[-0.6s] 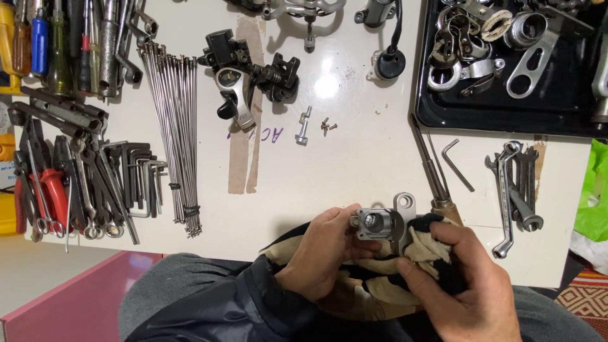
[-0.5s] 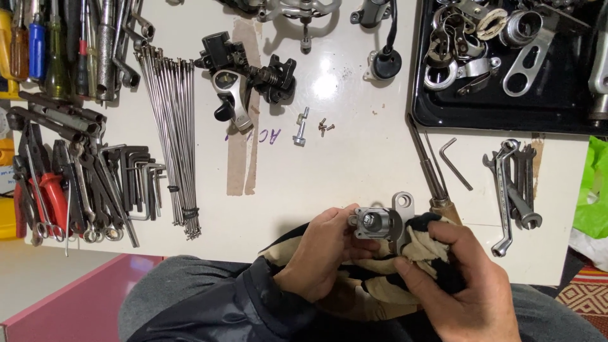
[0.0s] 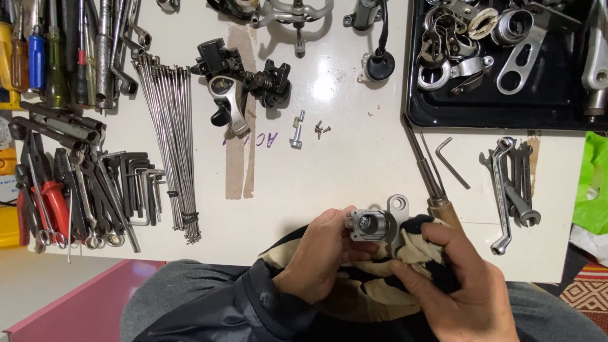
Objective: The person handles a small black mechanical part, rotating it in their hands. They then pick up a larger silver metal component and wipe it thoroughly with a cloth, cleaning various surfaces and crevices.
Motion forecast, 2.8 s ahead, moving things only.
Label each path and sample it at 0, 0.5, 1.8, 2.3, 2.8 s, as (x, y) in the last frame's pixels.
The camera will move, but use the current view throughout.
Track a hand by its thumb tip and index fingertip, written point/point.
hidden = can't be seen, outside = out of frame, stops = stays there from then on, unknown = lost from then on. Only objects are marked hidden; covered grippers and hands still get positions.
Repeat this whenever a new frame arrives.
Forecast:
right hand: (398, 268)/(417, 234) (404, 261)/(415, 228) (399, 254)/(418, 220) stops

